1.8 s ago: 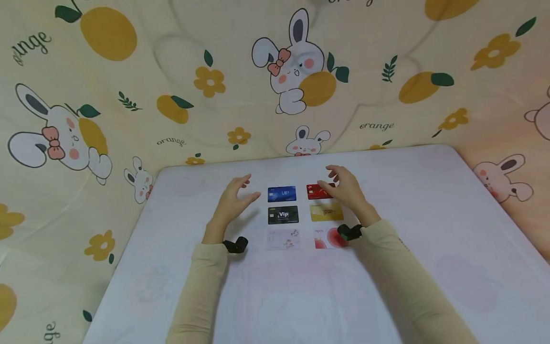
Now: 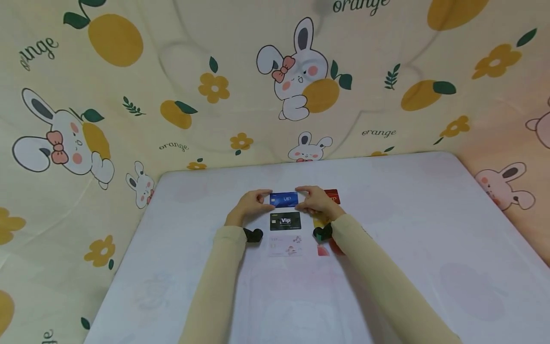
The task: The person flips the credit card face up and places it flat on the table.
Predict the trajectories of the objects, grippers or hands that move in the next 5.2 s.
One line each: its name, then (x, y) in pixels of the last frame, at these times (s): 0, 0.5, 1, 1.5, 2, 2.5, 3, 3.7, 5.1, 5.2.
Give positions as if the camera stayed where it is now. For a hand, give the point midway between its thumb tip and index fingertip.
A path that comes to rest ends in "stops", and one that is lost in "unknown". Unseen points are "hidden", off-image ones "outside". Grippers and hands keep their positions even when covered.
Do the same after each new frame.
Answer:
left hand: (279, 199) (279, 200) (278, 199) (279, 200) (279, 199) (279, 197) (280, 198) (281, 196) (293, 196) (293, 195)

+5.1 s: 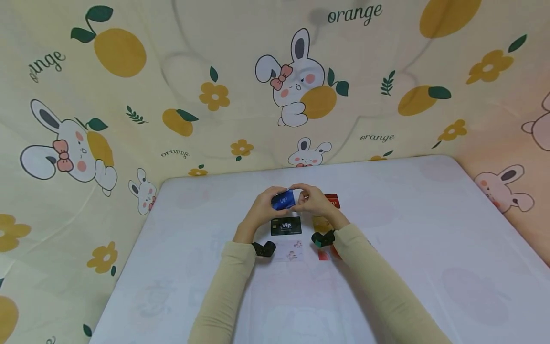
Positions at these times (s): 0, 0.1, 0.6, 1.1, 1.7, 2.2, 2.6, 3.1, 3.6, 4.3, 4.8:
left hand: (293, 200) (293, 200) (291, 198) (290, 194) (293, 191) (292, 190) (292, 189) (292, 189) (289, 189) (284, 190) (282, 191)

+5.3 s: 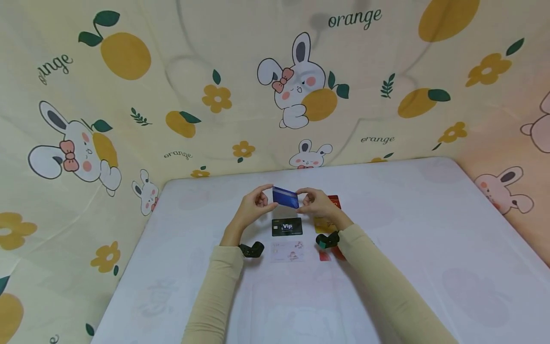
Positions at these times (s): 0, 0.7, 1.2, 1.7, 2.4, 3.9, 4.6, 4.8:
blue VIP card: (285, 198) (287, 200) (289, 199) (288, 200) (283, 203) (284, 205) (277, 205) (277, 205)
left hand: (280, 195) (279, 201) (279, 202) (279, 204) (280, 205) (279, 206) (291, 203) (295, 202)
right hand: (301, 201) (302, 203) (303, 203) (301, 204) (303, 204) (302, 204) (313, 200) (318, 199)

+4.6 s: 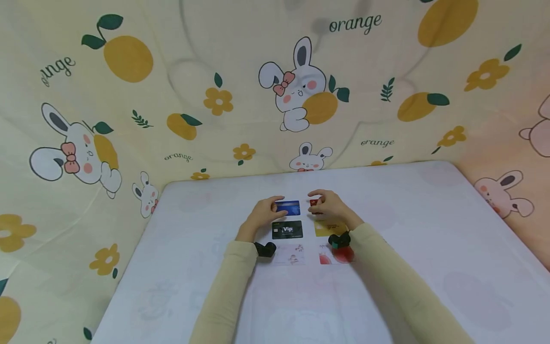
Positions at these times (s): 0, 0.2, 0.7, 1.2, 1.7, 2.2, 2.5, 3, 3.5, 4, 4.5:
red VIP card: (315, 204) (315, 204) (315, 204) (324, 208) (325, 206) (326, 206) (326, 205) (328, 203) (328, 201) stops
left hand: (291, 205) (296, 205) (312, 205) (316, 206) stops
right hand: (314, 203) (318, 202) (332, 202) (340, 203) (340, 204) (341, 204) (340, 205) (340, 204) (339, 202) (339, 199) (338, 197)

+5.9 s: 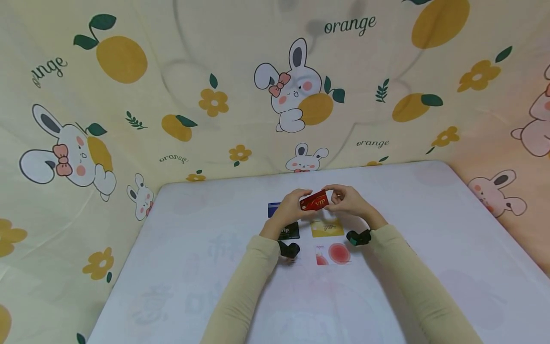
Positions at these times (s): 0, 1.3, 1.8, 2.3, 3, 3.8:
left hand: (320, 201) (324, 200) (323, 198) (322, 195) (325, 191) (325, 186)
right hand: (329, 199) (327, 199) (327, 199) (323, 201) (318, 205) (318, 203)

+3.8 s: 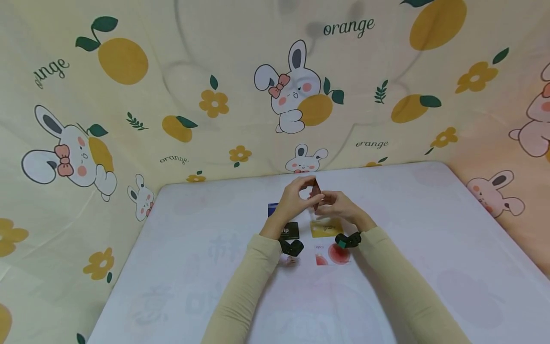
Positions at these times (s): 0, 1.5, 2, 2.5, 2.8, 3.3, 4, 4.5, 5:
red VIP card: (316, 191) (316, 192) (318, 195) (320, 198) (321, 199) (322, 203) stops
left hand: (324, 187) (318, 188) (315, 193) (314, 197) (314, 199) (315, 204) stops
right hand: (318, 204) (326, 201) (331, 202) (335, 201) (336, 201) (338, 203) stops

